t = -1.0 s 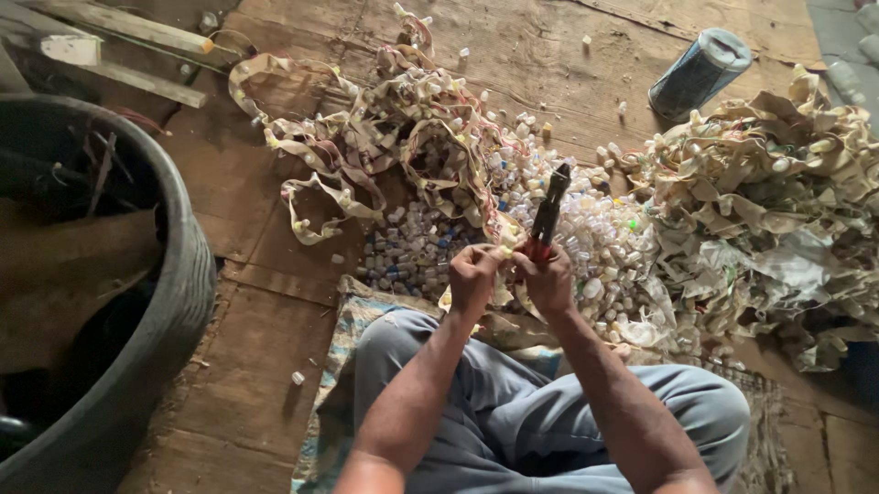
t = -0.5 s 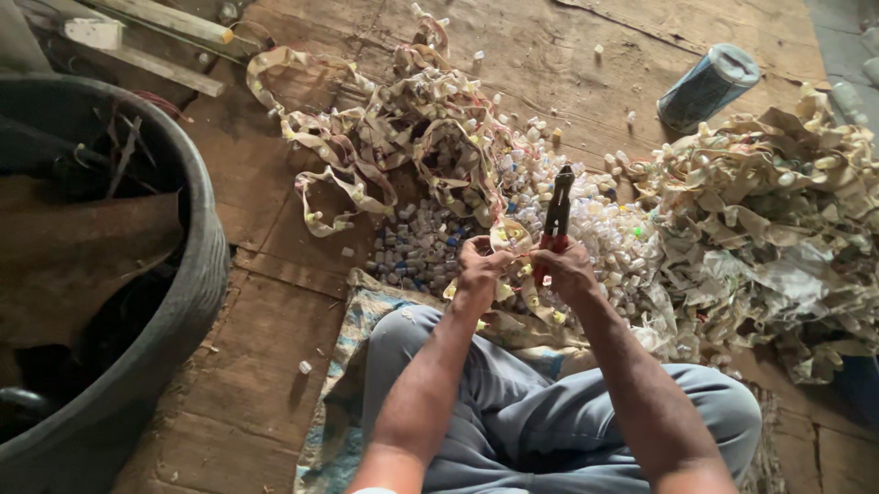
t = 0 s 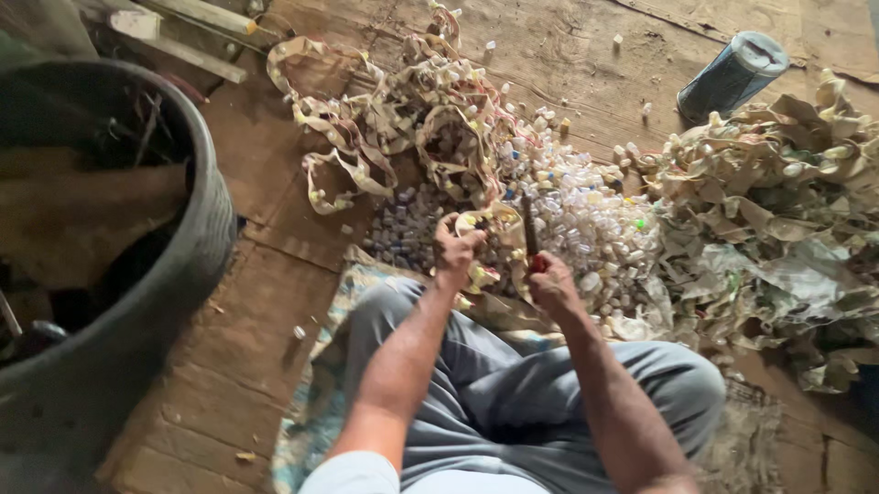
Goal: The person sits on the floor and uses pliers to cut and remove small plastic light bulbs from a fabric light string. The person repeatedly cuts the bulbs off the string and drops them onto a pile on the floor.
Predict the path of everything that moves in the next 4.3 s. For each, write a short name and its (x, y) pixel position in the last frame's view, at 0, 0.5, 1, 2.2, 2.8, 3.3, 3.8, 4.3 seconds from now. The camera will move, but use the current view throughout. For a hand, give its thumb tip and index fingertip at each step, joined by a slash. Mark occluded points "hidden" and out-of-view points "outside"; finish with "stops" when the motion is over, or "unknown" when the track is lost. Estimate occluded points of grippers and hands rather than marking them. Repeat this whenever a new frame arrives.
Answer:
red-handled pliers: (532, 244) (522, 287) (519, 286) (507, 269) (515, 271) (549, 247) (538, 256) (516, 266)
beige fabric light string: (483, 214) (502, 221) (503, 221) (492, 207) (490, 208) (504, 227) (503, 221) (484, 213)
left hand: (482, 233)/(464, 214) (494, 232)/(472, 206) (495, 236)/(481, 211) (488, 221)/(485, 203) (479, 222)/(482, 221) (503, 260)/(509, 248) (502, 237)/(504, 243) (479, 211)/(479, 217)
right hand: (527, 276)/(528, 269) (521, 324)/(520, 313) (522, 328)/(519, 319) (502, 279)/(499, 300) (509, 281)/(504, 288) (526, 262)/(532, 255) (524, 263)/(527, 261) (513, 285)/(512, 272)

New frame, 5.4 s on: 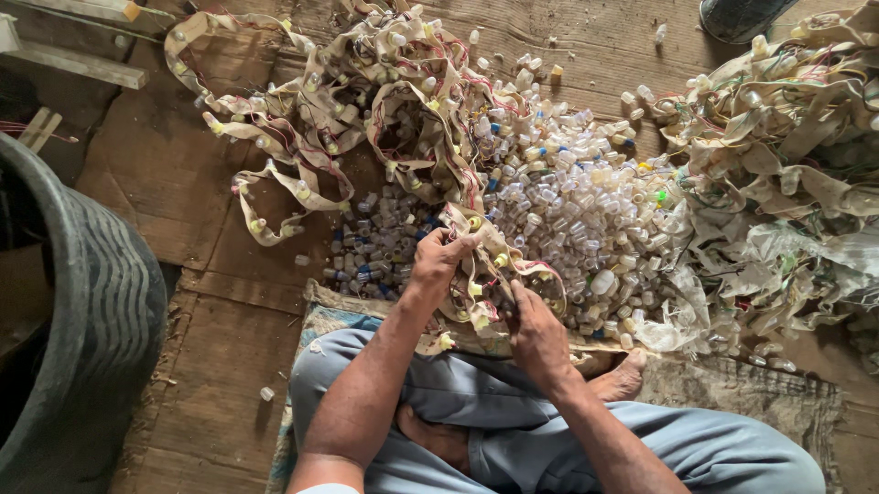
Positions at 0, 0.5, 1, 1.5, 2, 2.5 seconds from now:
red-handled pliers: (503, 290) (501, 296) (503, 299) (513, 298) (515, 294) (550, 284)
beige fabric light string: (470, 228) (472, 228) (473, 226) (474, 222) (474, 218) (504, 232)
left hand: (475, 236)/(466, 237) (481, 245)/(475, 243) (483, 242)/(481, 242) (477, 237)/(482, 241) (461, 243)/(449, 243) (481, 261)/(492, 260)
right hand: (507, 314)/(516, 281) (510, 322)/(513, 287) (516, 328)/(510, 285) (504, 302)/(497, 314) (509, 304)/(508, 317) (525, 286)/(532, 256)

